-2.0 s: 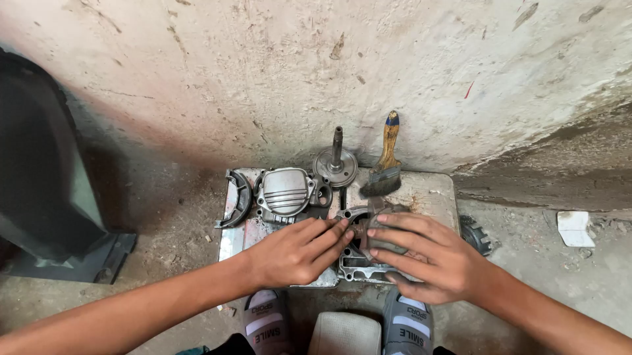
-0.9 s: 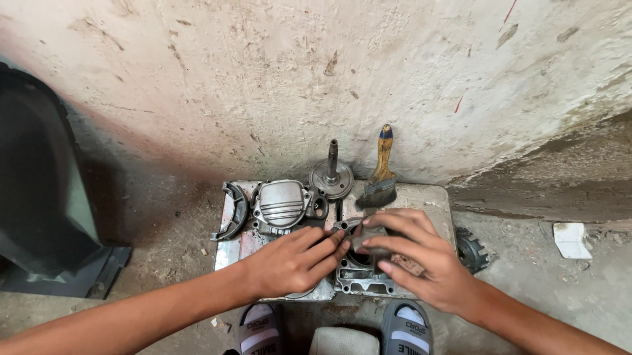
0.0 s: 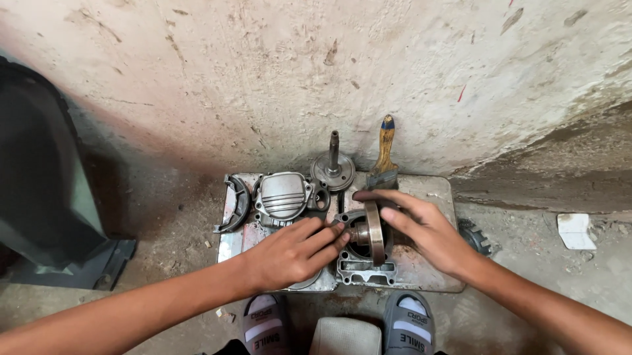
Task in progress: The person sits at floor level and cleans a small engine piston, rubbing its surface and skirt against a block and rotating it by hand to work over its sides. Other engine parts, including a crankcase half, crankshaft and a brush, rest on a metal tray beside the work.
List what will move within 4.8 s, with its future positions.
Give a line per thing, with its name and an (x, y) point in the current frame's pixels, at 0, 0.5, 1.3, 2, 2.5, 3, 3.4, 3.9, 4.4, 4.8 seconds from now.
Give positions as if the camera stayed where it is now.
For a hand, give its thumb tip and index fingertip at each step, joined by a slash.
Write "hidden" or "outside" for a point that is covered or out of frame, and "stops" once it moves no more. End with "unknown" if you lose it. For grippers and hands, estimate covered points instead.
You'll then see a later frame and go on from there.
gray-brown sandpaper sheet: (387, 205) (391, 216) (382, 217) (372, 234) (388, 218) (378, 244) (374, 231) (394, 218) (392, 219) (372, 223)
left hand: (321, 256)/(345, 235) (323, 256)/(346, 236) (323, 258)/(346, 237) (323, 258)/(345, 236) (322, 258)/(346, 236) (318, 252)/(343, 230) (326, 251)/(345, 234) (330, 244)/(342, 228) (328, 249)/(346, 228) (320, 253)/(347, 230)
right hand: (383, 212)/(362, 198) (377, 240)/(370, 197) (386, 266)/(371, 217) (376, 272)/(364, 238) (387, 264)/(375, 204) (392, 282)/(370, 246) (378, 281)/(370, 227) (378, 275)/(371, 198) (378, 271)/(376, 202) (376, 273)/(367, 220)

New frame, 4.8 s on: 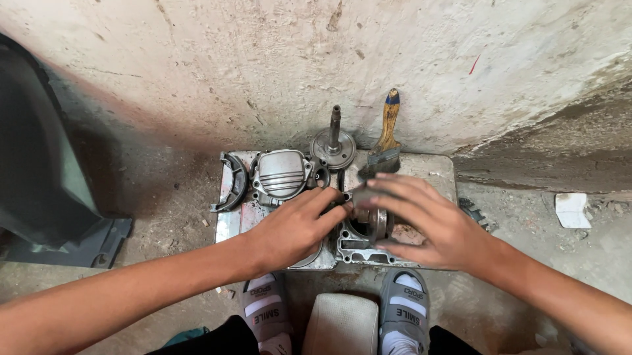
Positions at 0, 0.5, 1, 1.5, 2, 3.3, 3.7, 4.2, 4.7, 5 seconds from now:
gray-brown sandpaper sheet: (375, 200) (375, 220) (397, 183) (380, 209) (379, 212) (385, 185) (383, 228) (381, 220) (380, 220) (377, 193)
right hand: (378, 251)/(370, 197) (387, 249)/(372, 227) (406, 187)/(402, 166) (395, 232)/(387, 226) (391, 251)/(373, 220) (392, 218)/(379, 183) (395, 265)/(381, 242) (382, 248)/(375, 206) (381, 244)/(368, 202) (379, 201)/(366, 176)

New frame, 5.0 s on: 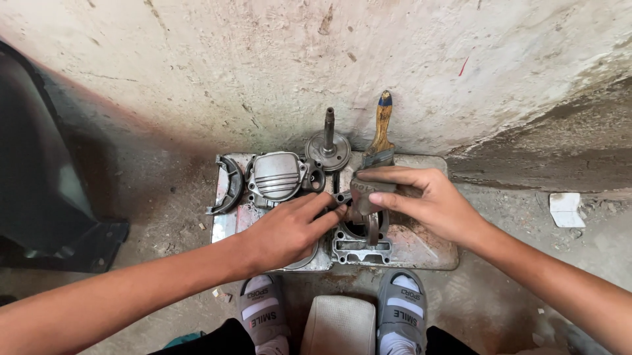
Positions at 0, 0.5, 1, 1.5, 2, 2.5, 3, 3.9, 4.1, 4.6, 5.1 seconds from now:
gray-brown sandpaper sheet: (372, 193) (371, 216) (377, 222) (367, 211) (373, 219) (373, 200) (370, 196) (373, 210) (372, 192) (373, 191) (369, 223)
steel crankshaft half (disc with shaft): (366, 216) (355, 213) (356, 211) (350, 211) (355, 212) (366, 216) (367, 215) (356, 212) (365, 216) (365, 217) (357, 211)
right hand: (375, 200)/(361, 176) (374, 229)/(361, 196) (385, 253)/(363, 204) (377, 233)/(367, 188) (375, 238)/(360, 210) (373, 210)/(358, 189) (365, 199)/(353, 181) (367, 238)/(354, 204) (368, 205)/(356, 178) (370, 204)/(358, 177) (377, 251)/(354, 222)

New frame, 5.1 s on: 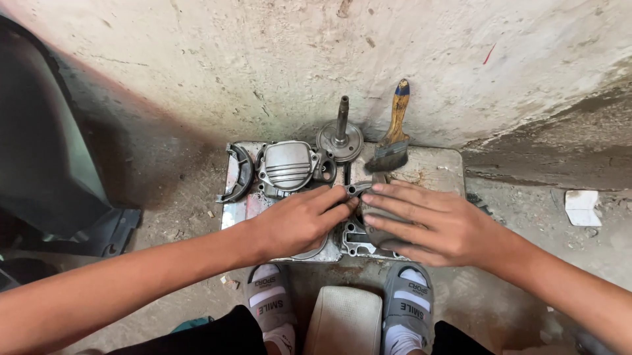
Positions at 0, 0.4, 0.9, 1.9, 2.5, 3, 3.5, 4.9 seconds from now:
gray-brown sandpaper sheet: (383, 215) (388, 197) (384, 175) (396, 186) (390, 195) (391, 204) (386, 209) (386, 186)
right hand: (390, 244)/(368, 214) (381, 227)/(372, 178) (384, 180)/(368, 169) (386, 220)/(390, 148) (394, 236)/(379, 184) (393, 234)/(379, 198) (387, 238)/(374, 205) (380, 199)/(375, 169)

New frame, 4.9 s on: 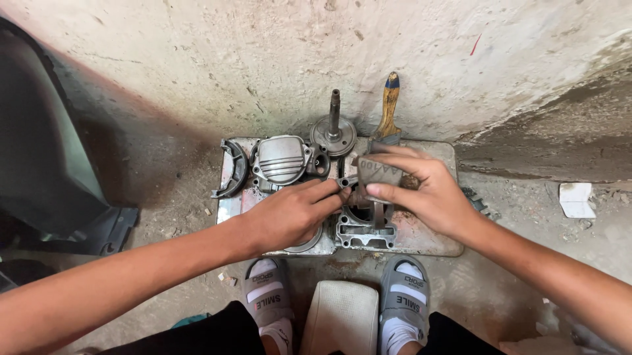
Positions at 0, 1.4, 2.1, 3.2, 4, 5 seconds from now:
gray-brown sandpaper sheet: (379, 179) (373, 192) (376, 183) (371, 192) (379, 201) (371, 176)
right hand: (373, 192)/(369, 163) (372, 230)/(354, 177) (383, 196)/(363, 171) (373, 220)/(352, 193) (387, 224)/(363, 202) (374, 183)/(359, 173)

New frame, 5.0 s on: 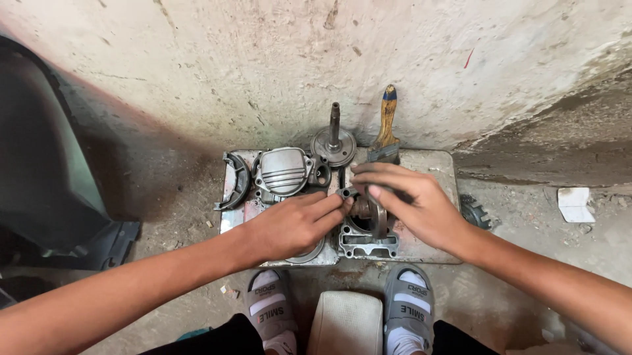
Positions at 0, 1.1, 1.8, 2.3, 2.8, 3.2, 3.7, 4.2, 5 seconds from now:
gray-brown sandpaper sheet: (369, 185) (388, 204) (375, 218) (382, 206) (380, 203) (374, 181) (372, 184) (397, 183) (392, 193)
steel crankshaft half (disc with shaft): (371, 208) (370, 203) (370, 206) (371, 209) (367, 206) (373, 207) (371, 209) (366, 203) (347, 195)
left hand: (325, 227)/(343, 207) (321, 225)/(350, 200) (317, 229)/(339, 211) (322, 228)/(348, 204) (324, 226)/(349, 205) (321, 227)/(347, 205) (316, 228)/(347, 202) (318, 226)/(339, 203) (318, 206)/(329, 190)
right hand: (372, 192)/(357, 182) (392, 224)/(376, 196) (379, 242)/(357, 227) (379, 230)/(366, 206) (379, 222)/(362, 201) (374, 191)/(358, 174) (374, 195)/(355, 175) (403, 162)/(393, 163) (406, 168)/(394, 160)

